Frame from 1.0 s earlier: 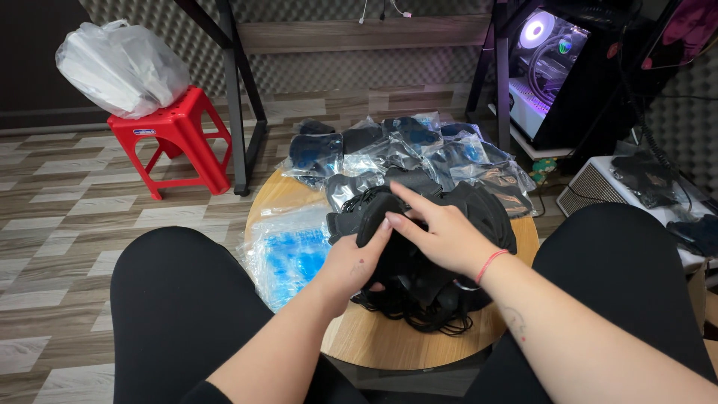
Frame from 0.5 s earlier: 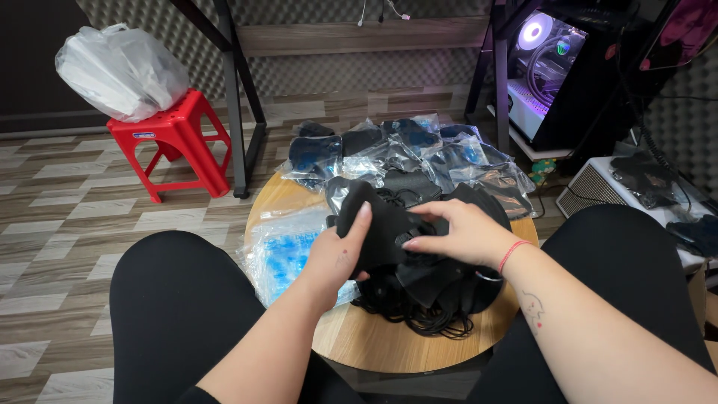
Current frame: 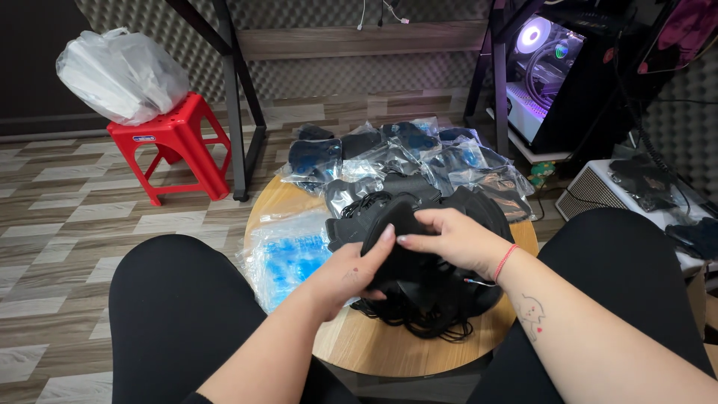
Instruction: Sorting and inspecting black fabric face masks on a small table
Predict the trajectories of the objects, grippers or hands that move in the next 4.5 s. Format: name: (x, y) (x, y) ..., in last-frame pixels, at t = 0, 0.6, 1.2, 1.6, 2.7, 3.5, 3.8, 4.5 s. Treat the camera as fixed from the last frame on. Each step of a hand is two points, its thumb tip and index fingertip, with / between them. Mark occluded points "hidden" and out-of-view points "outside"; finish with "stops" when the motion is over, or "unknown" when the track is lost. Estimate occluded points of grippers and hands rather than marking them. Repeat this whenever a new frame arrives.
stack of black fabric face masks: (399, 236) (410, 205) (408, 210) (407, 211) (414, 260) (398, 236) (395, 259) (399, 263)
clear plastic bag with blue print: (289, 260) (308, 270) (306, 261) (276, 210) (357, 240) (346, 188) (363, 218) (390, 212)
left hand: (400, 224)/(397, 258) (299, 246)/(277, 256) (281, 242)/(267, 253) (267, 217)/(265, 220) (353, 206)/(342, 224) (333, 197)/(343, 204) (376, 226)/(385, 233) (373, 216)/(384, 205)
right hand: (396, 243)/(391, 232) (420, 204)/(422, 196) (417, 207)/(423, 197) (421, 210)/(424, 201) (407, 250)/(402, 236) (402, 234)/(401, 215) (394, 257)/(385, 229) (408, 247)/(399, 237)

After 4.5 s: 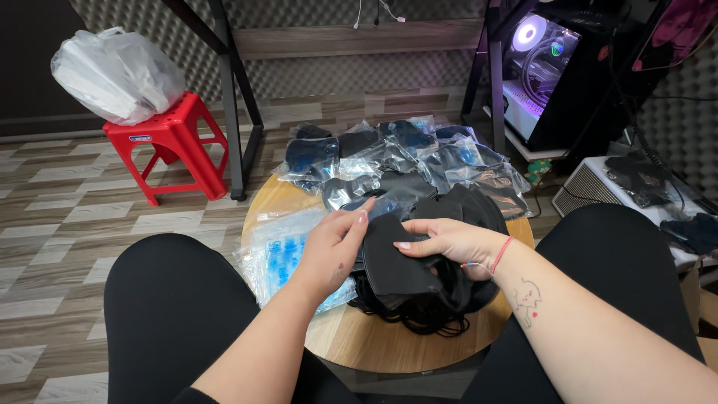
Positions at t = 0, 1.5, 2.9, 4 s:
stack of black fabric face masks: (395, 260) (377, 220) (399, 211) (390, 235)
clear plastic bag with blue print: (384, 209) (362, 206) (391, 208) (387, 225)
left hand: (368, 213)/(379, 202) (418, 255)/(391, 206) (424, 254)/(439, 245) (374, 203)/(364, 224)
right hand: (403, 244)/(395, 235) (392, 216)/(390, 214) (403, 229)/(405, 220) (412, 199)/(404, 202)

